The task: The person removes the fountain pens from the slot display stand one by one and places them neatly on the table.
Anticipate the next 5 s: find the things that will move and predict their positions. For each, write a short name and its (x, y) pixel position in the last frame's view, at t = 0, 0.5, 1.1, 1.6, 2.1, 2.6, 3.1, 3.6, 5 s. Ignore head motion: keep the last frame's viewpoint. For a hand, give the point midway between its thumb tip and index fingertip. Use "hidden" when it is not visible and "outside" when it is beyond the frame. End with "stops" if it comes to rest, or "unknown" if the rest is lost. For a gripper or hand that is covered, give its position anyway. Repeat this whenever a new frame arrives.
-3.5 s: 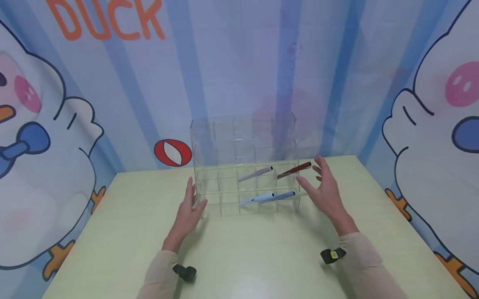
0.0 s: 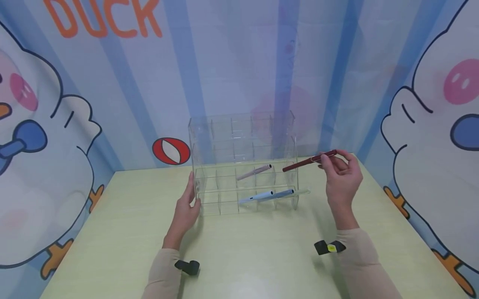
dark red fountain pen: (309, 161) (302, 167) (289, 188) (287, 212) (283, 227) (269, 243) (265, 247) (261, 251) (258, 249)
right hand: (321, 154) (314, 155) (295, 169) (285, 186) (278, 198) (262, 213) (260, 217) (258, 221) (255, 217)

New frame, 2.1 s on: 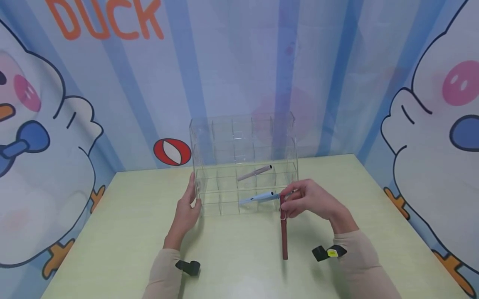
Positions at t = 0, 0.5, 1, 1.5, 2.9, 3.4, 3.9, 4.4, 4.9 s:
dark red fountain pen: (284, 227) (269, 243) (266, 248) (261, 252) (258, 249) stops
right hand: (278, 198) (263, 213) (260, 218) (258, 222) (256, 218) (259, 210) (265, 189) (269, 177) (268, 168)

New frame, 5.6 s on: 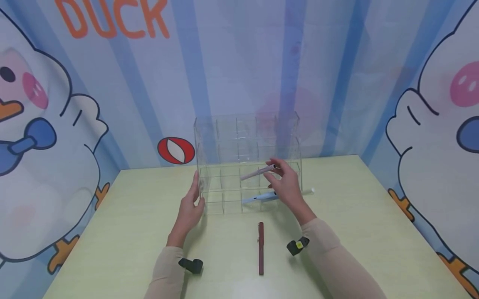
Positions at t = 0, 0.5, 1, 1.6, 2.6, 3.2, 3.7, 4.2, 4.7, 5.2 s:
pale pink fountain pen: (259, 172) (258, 172) (259, 172) (269, 167) (279, 170) (284, 190) (286, 220) (291, 235) (290, 248) (282, 248)
right hand: (264, 165) (263, 165) (264, 164) (276, 159) (289, 160) (285, 168) (280, 192) (279, 207) (276, 219) (273, 220)

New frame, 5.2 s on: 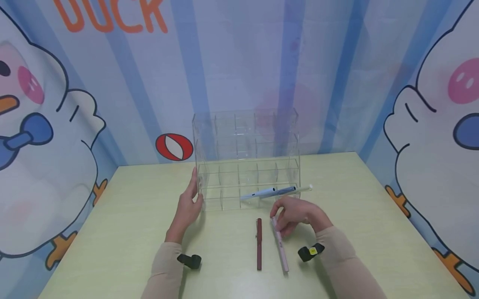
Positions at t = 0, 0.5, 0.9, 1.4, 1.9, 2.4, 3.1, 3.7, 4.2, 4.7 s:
pale pink fountain pen: (280, 244) (272, 241) (268, 243) stops
right hand: (271, 217) (267, 215) (264, 218) (262, 219) (261, 218) (262, 210) (272, 192) (270, 182) (263, 186) (262, 189)

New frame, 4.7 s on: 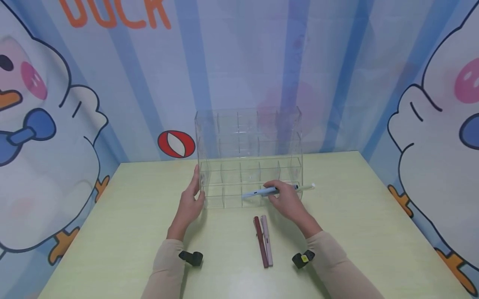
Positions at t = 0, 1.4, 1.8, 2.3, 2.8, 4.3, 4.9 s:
light blue fountain pen: (260, 192) (270, 180) (274, 177) (281, 175) (285, 177) (294, 212) (285, 221)
right hand: (264, 187) (273, 172) (277, 167) (284, 162) (286, 162) (286, 185) (277, 196)

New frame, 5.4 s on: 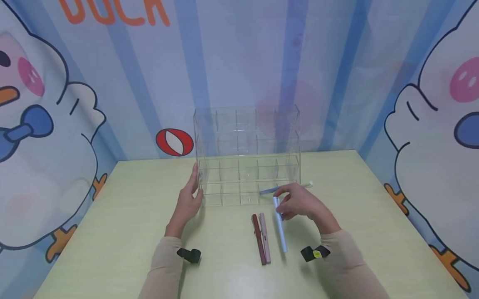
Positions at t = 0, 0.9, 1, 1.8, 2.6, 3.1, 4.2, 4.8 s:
light blue fountain pen: (281, 224) (277, 234) (277, 234) (272, 237) stops
right hand: (272, 200) (269, 209) (269, 209) (266, 213) (267, 213) (267, 212) (279, 178) (278, 181)

